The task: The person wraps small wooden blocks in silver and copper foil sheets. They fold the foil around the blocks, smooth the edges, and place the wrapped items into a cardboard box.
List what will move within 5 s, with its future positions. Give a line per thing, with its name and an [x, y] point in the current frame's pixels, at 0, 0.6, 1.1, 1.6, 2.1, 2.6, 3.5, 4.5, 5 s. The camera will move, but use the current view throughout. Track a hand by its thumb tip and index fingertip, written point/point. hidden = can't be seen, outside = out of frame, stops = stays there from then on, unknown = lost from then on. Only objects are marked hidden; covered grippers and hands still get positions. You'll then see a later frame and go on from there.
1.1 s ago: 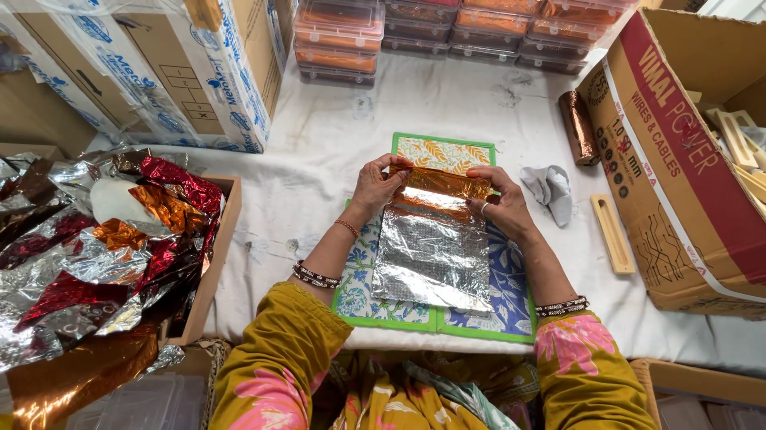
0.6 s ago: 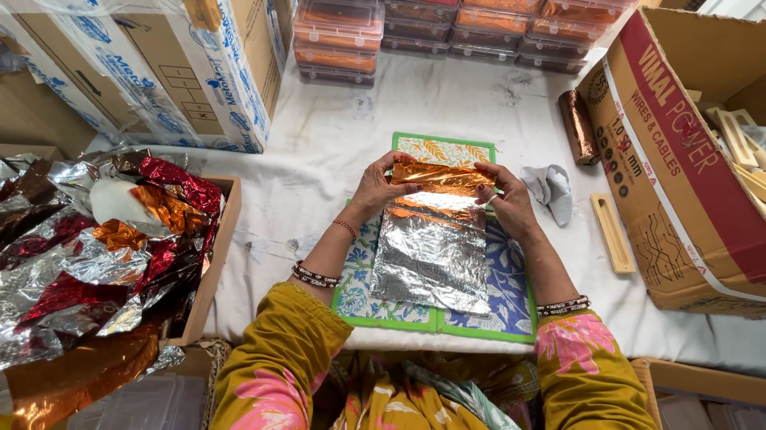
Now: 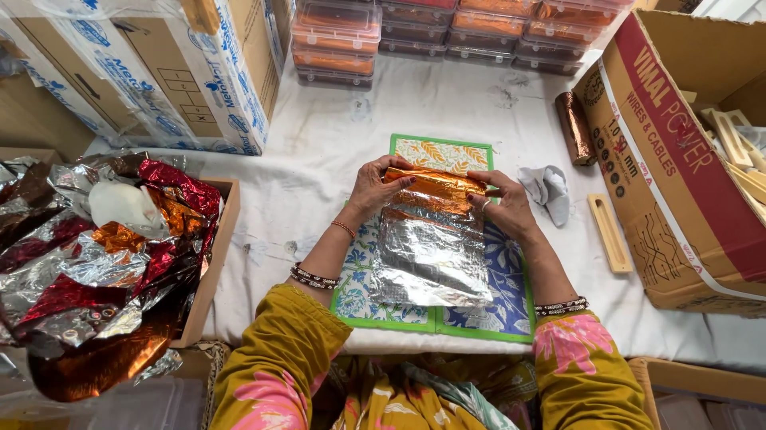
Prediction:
orange-copper foil roll: [436, 189] [525, 130] [560, 149] [553, 143] [558, 127] stops
silver foil sheet: [431, 253] [431, 204] [434, 203] [426, 204] [435, 207] [434, 218] [420, 213] [430, 205] [433, 199]
left hand: [414, 181]/[414, 171] [426, 224]/[439, 201] [427, 226]/[438, 197] [427, 224]/[434, 197] [425, 223]/[436, 209] [432, 234]/[435, 210] [414, 198]/[417, 189] [431, 235]/[430, 201] [433, 235]/[431, 194]
right hand: [470, 197]/[469, 171] [540, 162]/[558, 148] [569, 173]/[590, 168] [558, 168]/[574, 162] [560, 163]/[572, 156] [572, 142]/[587, 146] [553, 151]/[566, 154] [457, 187]/[457, 172] [458, 190]/[464, 170]

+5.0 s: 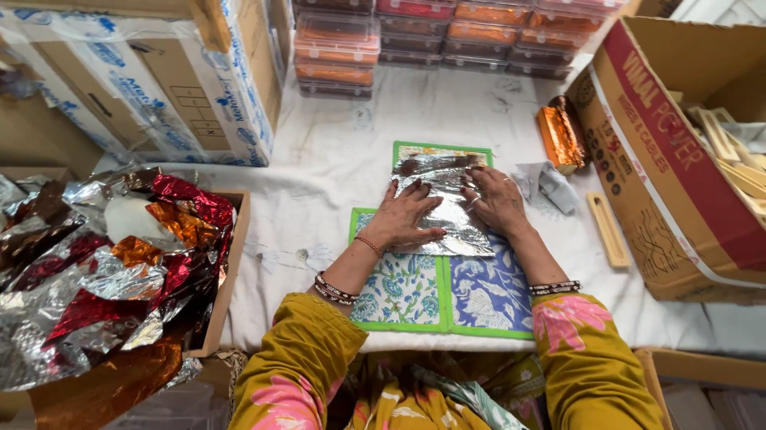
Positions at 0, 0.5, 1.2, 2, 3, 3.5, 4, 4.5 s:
silver foil sheet: [443, 203] [441, 200] [441, 189] [444, 191] [450, 189] stops
right hand: [467, 193]/[471, 173] [586, 192]/[592, 173] [706, 219]/[710, 196] [725, 190]/[728, 183] [707, 197]/[707, 171] [714, 193]/[717, 191] [702, 177]/[714, 186] [685, 178]/[689, 188]

